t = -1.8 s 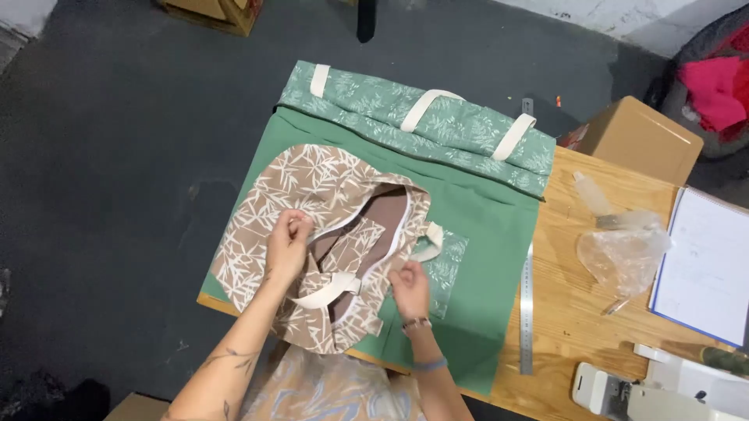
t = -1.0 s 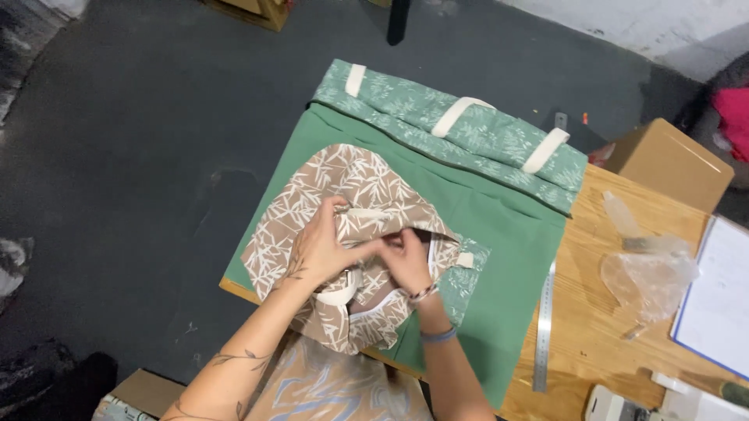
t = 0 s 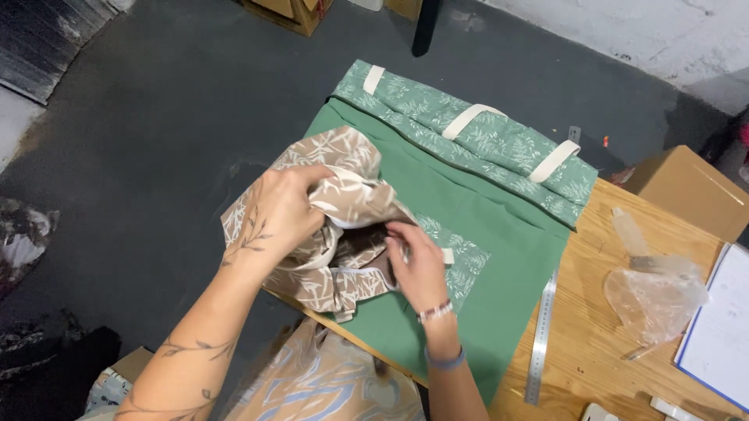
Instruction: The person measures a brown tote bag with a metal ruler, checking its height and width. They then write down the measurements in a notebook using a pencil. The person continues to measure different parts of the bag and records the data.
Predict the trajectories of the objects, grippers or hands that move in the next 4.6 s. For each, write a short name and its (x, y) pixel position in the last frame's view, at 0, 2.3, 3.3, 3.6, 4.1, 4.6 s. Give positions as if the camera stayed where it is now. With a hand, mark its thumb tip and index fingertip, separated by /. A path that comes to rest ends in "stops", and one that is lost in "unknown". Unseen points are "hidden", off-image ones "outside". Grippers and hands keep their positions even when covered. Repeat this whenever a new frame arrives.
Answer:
brown tote bag with leaf print: (334, 222) (376, 247) (367, 237) (369, 275) (359, 288) (378, 292)
long metal ruler: (544, 322) (437, 337) (533, 296) (512, 309) stops
left hand: (314, 196)/(335, 183) (371, 185)/(378, 157) (359, 186)/(361, 182) (404, 255)/(399, 243) (297, 251)/(270, 219) (332, 264)/(336, 270)
right hand: (390, 239)/(387, 224) outside (520, 398)/(519, 416) (421, 339)/(502, 319) (414, 274)/(411, 270) (407, 249)/(401, 251)

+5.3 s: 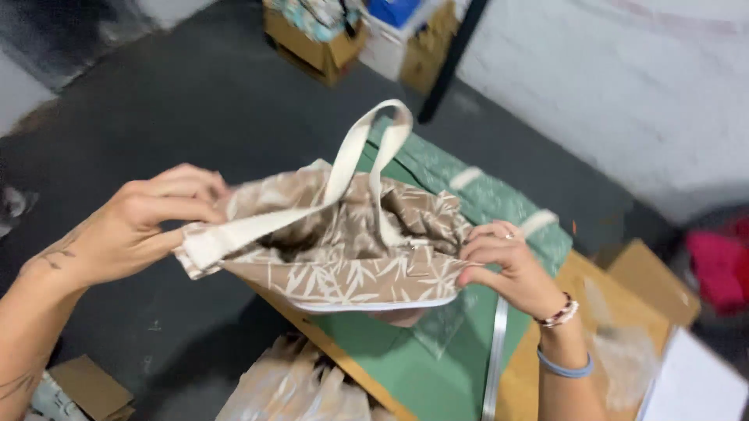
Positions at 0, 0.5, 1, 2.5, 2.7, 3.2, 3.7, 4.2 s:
brown tote bag with leaf print: (339, 246) (129, 326) (82, 325) hidden (373, 304) (383, 306) (382, 293) (394, 256)
left hand: (210, 235)/(228, 227) outside outside (167, 166)/(181, 134) (283, 183)/(301, 176) (347, 266)/(330, 263) (388, 197)/(378, 199) (355, 274)/(365, 269)
right hand: (456, 278)/(460, 284) (229, 245)/(244, 235) (195, 263)/(193, 269) unknown

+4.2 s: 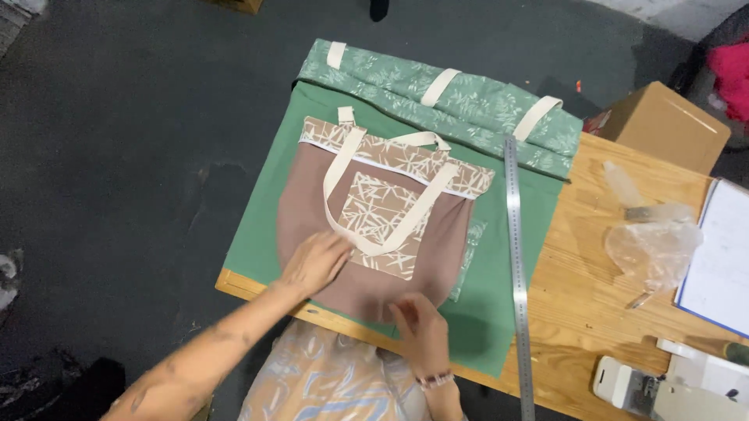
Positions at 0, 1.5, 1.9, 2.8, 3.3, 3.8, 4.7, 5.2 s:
brown tote bag with leaf print: (380, 219) (373, 226) (371, 221) (368, 226) (361, 225) (367, 226) (405, 116) (385, 137)
left hand: (343, 253)/(352, 243) (343, 300)/(339, 298) (350, 274)/(352, 271) (369, 270)/(386, 238) (283, 276)/(281, 273) (291, 292)/(291, 290) (200, 34)/(216, 33) outside/(226, 1)
right hand: (392, 307)/(396, 308) (366, 314)/(367, 316) (356, 303)/(358, 297) (349, 336)/(349, 336) (423, 325)/(434, 320) (405, 322)/(410, 323) (611, 160)/(564, 141) (549, 97)/(535, 107)

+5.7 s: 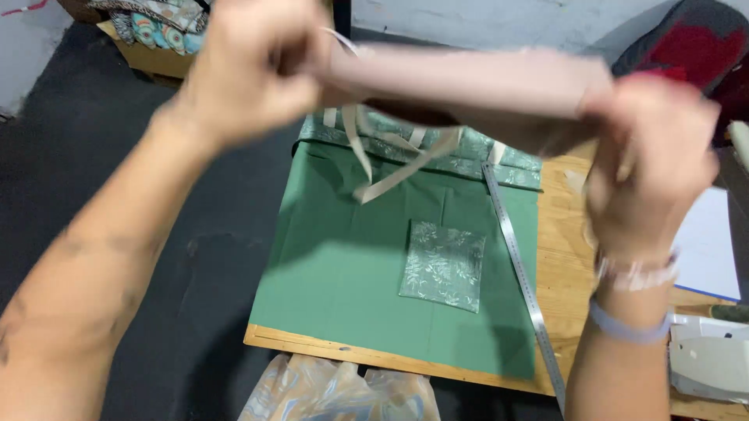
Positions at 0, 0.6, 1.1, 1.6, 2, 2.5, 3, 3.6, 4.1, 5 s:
brown tote bag with leaf print: (456, 94) (383, 231) (381, 234) (380, 226) stops
long metal ruler: (524, 287) (524, 287) (524, 287) (527, 283) (524, 314) (419, 394) (413, 413) outside outside (431, 405)
right hand: (616, 116)/(591, 102) (431, 317)/(420, 316) (430, 322)/(424, 320) (531, 314)/(546, 308) (536, 346)/(534, 348) outside outside outside (451, 419)/(445, 418) (424, 397)/(416, 404)

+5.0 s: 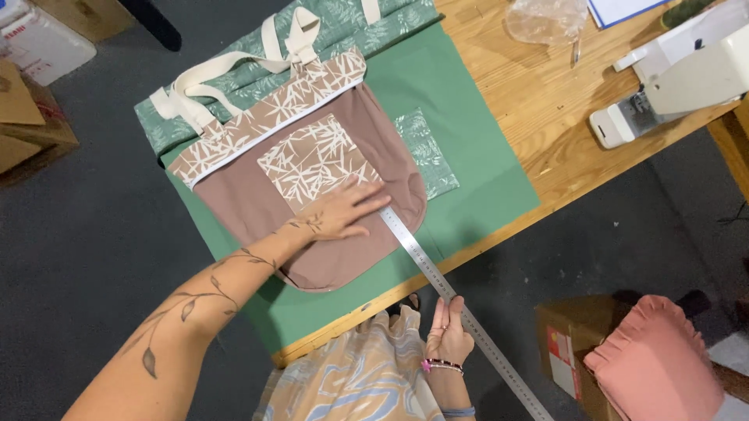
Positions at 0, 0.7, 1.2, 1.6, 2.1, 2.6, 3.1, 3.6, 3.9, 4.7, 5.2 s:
long metal ruler: (468, 318) (459, 300) (458, 297) (455, 294) (460, 290) (463, 289) (462, 290) (463, 291) (451, 316) (411, 329) (409, 333)
left hand: (370, 234)/(387, 197) (331, 134)/(319, 143) (385, 235)/(387, 238) (394, 234)/(402, 235) (398, 243)/(404, 241) (399, 242)/(405, 241) (399, 249)/(406, 245) (395, 248)/(404, 244) (343, 276)/(348, 279) (350, 288)/(343, 290) (350, 289)/(344, 291)
right hand: (459, 301)/(456, 311) (448, 283)/(444, 294) (442, 275)/(442, 291) (444, 276)/(439, 286) (451, 275)/(447, 282) (452, 274)/(448, 280) (451, 275)/(448, 281) (456, 277)/(449, 281) (454, 310)/(446, 308) (407, 321)/(402, 317) (405, 323)/(402, 320)

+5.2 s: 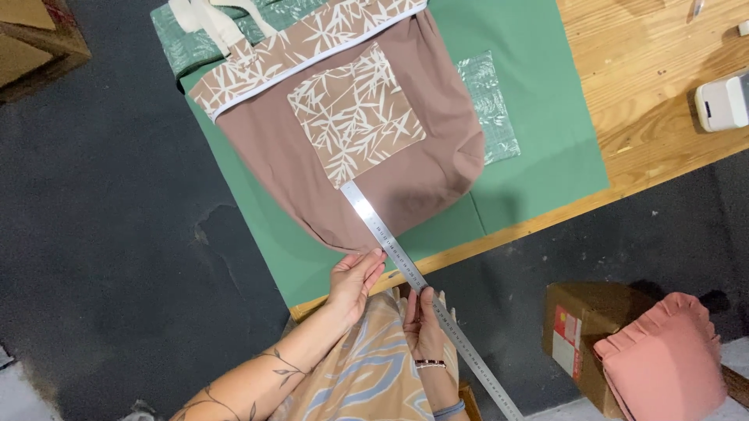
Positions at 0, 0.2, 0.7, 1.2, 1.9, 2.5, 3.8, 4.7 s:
long metal ruler: (433, 304) (434, 304) (499, 295) (597, 203) (600, 103) (607, 90) (610, 96) (624, 117)
left hand: (378, 252)/(371, 254) (379, 253)/(373, 253) (394, 274)/(395, 263) (417, 243)/(417, 233) (441, 225)/(441, 215) (434, 233)/(432, 226) (442, 227)/(440, 222) (497, 217)/(493, 219)
right hand: (429, 293)/(425, 289) (430, 292)/(425, 288) (499, 292)/(496, 288) (609, 193)/(592, 182) (616, 97)/(595, 99) (605, 102)/(580, 104) (641, 151)/(647, 148) (653, 208)/(662, 205)

